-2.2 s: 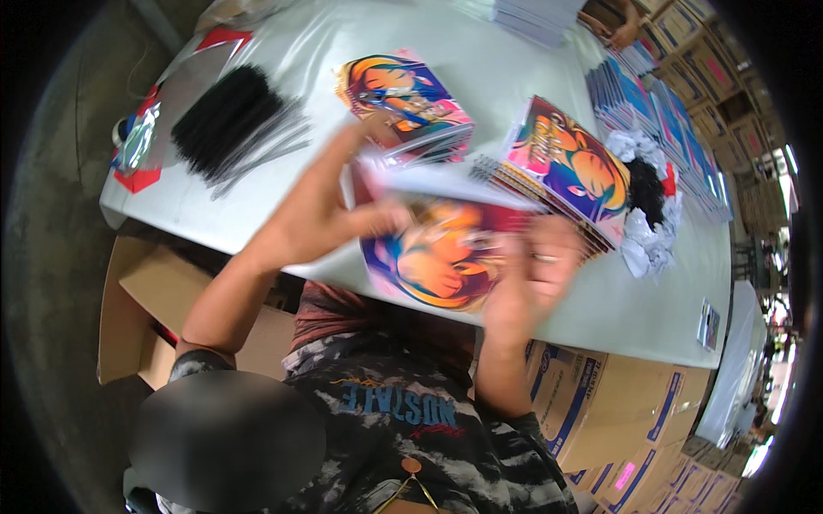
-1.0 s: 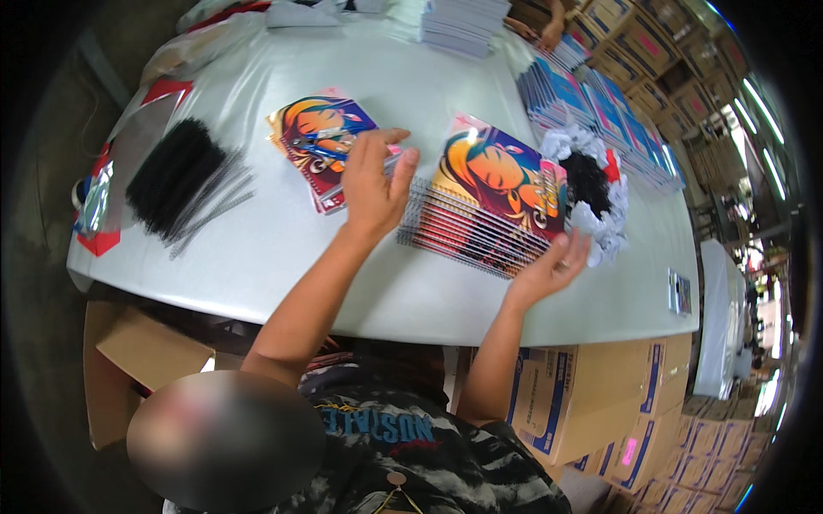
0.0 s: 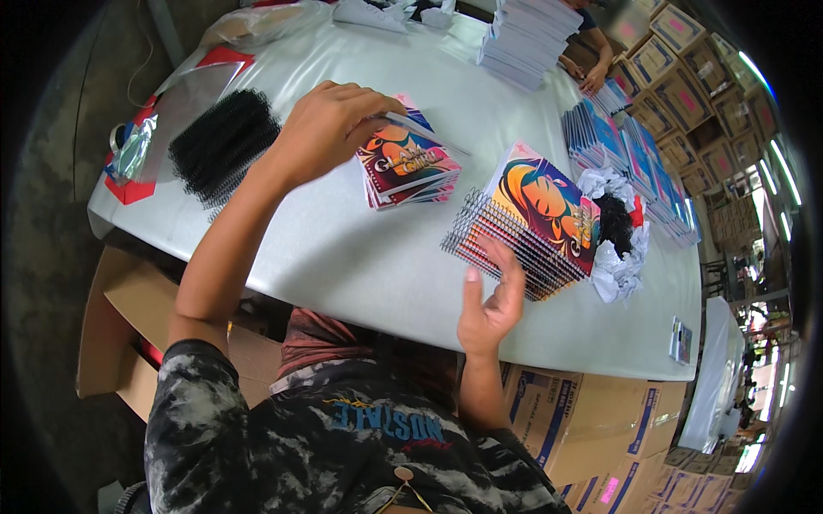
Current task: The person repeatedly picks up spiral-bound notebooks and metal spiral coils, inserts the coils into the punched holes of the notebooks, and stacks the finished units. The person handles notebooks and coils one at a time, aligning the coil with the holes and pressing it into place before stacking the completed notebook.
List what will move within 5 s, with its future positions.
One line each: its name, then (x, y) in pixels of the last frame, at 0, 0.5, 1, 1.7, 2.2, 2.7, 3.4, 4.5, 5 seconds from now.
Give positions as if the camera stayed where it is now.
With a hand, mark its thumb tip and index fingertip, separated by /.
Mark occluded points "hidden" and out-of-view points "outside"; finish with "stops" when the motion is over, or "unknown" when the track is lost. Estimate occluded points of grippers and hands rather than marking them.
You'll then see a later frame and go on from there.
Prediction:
colorful illustrated notebook: (401, 127) (416, 263) (400, 263) (411, 253) (410, 252) (405, 255) (402, 294) (390, 288) (394, 291)
black spiral coil: hidden (254, 191) (258, 185) (312, 210) (314, 189) (298, 229) (321, 239) (335, 230) (361, 241)
left hand: (378, 136)/(393, 126) (345, 251)/(340, 201) (267, 184)/(263, 171) (335, 209)/(332, 217) (339, 196)/(338, 193) (344, 210)/(355, 190) (366, 284)/(346, 194) (363, 350)/(382, 280) (387, 356)/(400, 283)
right hand: (468, 270)/(495, 244) (445, 281)/(450, 267) (438, 285)/(439, 265) (448, 271)/(454, 249) (447, 273)/(446, 254) (440, 277)/(438, 258) (434, 309)/(430, 293) (417, 311)/(422, 293) (401, 311)/(405, 289)

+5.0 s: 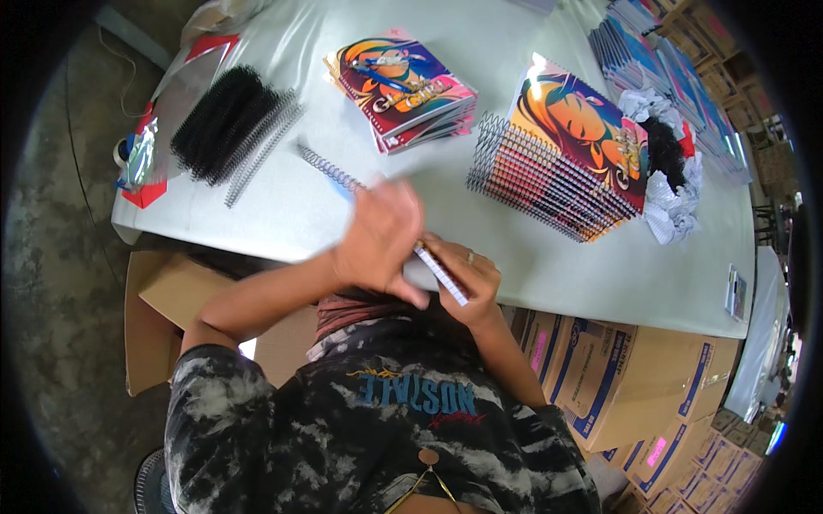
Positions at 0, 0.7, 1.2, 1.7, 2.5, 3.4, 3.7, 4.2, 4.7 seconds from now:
colorful illustrated notebook: (409, 244) (392, 208) (356, 290) (387, 272) (627, 92) (584, 122) stops
colorful illustrated notebook: (401, 84) (401, 84) (401, 84) (401, 84) (401, 84) (401, 84) (400, 81) (413, 211) (429, 210)
black spiral coil: (364, 193) (386, 200) (386, 240) (397, 225) hidden (596, 85) stops
left hand: (412, 317)/(412, 236) (423, 341)/(436, 282) (319, 258)/(308, 193) (379, 228)/(390, 212) (537, 9)/outside (392, 140)/(400, 112) (352, 116)/(379, 102) (354, 216)/(357, 187) (293, 138)/(290, 131)
right hand: (423, 266)/(424, 241) (416, 259)/(423, 218) (347, 283)/(353, 196) (400, 244)/(403, 225) (706, 239)/(699, 203) (641, 238)/(665, 231) (438, 184)/(467, 129) (453, 228)/(456, 217) (473, 226)/(473, 206)

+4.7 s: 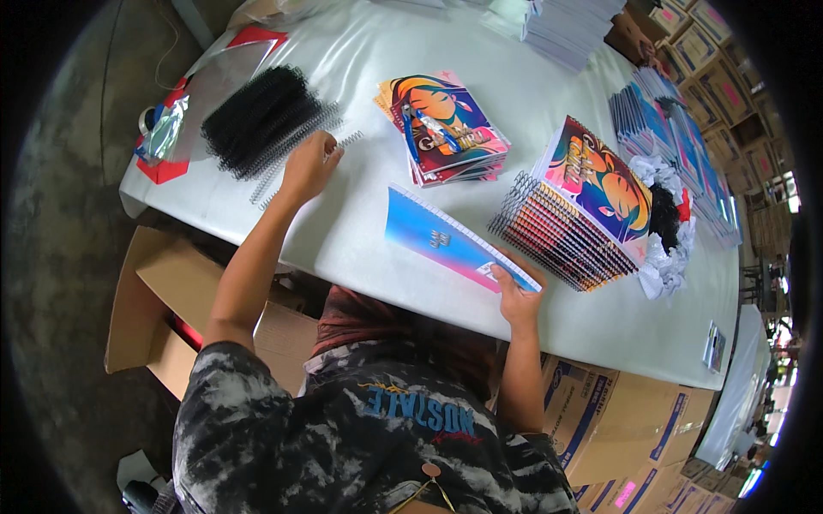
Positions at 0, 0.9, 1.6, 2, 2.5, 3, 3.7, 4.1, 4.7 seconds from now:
colorful illustrated notebook: (453, 244) (455, 244) (443, 247) (429, 263) (416, 268) (399, 264) (401, 270) (403, 235) (413, 237)
black spiral coil: (312, 164) (357, 164) (365, 181) (348, 186) (355, 204) (339, 214) (345, 208) (382, 203) (435, 235)
left hand: (332, 150)/(330, 142) (380, 194)/(397, 169) (379, 204)/(389, 182) (386, 284)/(388, 211) (372, 259)/(331, 174) (386, 315)/(372, 232) (417, 314)/(417, 247) (412, 328)/(430, 278) (420, 317)/(413, 237)
right hand: (493, 264)/(495, 247) (491, 266)/(492, 246) (481, 273)/(478, 252) (464, 284)/(465, 263) (441, 295)/(444, 273) (433, 294)/(434, 272) (424, 288)/(427, 259) (422, 283)/(429, 251) (383, 326)/(408, 226)

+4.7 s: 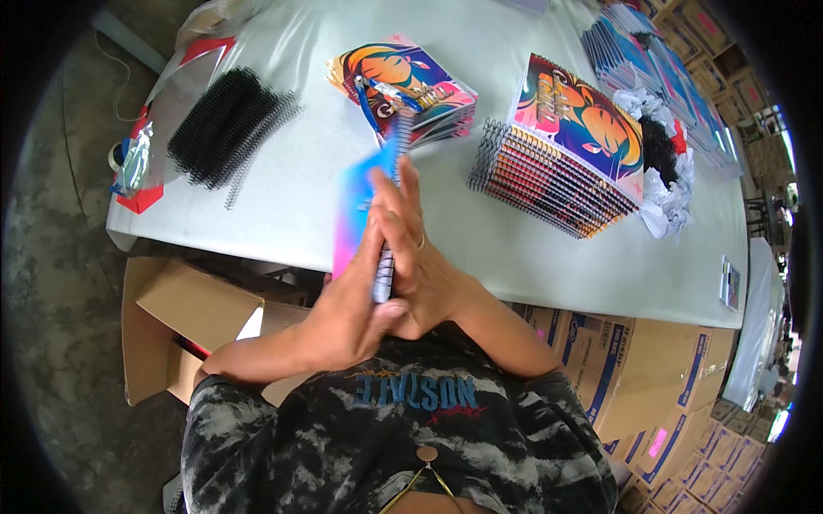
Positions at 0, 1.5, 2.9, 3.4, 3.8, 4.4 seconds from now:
colorful illustrated notebook: (369, 212) (585, 125) stops
colorful illustrated notebook: (403, 82) (403, 82) (397, 94) (396, 98) (400, 98) (392, 91)
black spiral coil: (392, 206) (573, 158) (565, 158) stops
blue-handled pliers: (377, 98) (377, 98) (377, 98) (377, 98) (363, 44) (338, 43)
left hand: (394, 296)/(373, 212) (511, 107)/(495, 93) (376, 112)/(387, 95) (362, 112)/(370, 91) (369, 50)/(334, 34) (326, 62)/(337, 65)
right hand: (355, 312)/(356, 202) (627, 183)/(643, 180) (392, 179)/(425, 122) (403, 182)/(424, 149) (409, 159)/(396, 139) (402, 155)/(402, 125)

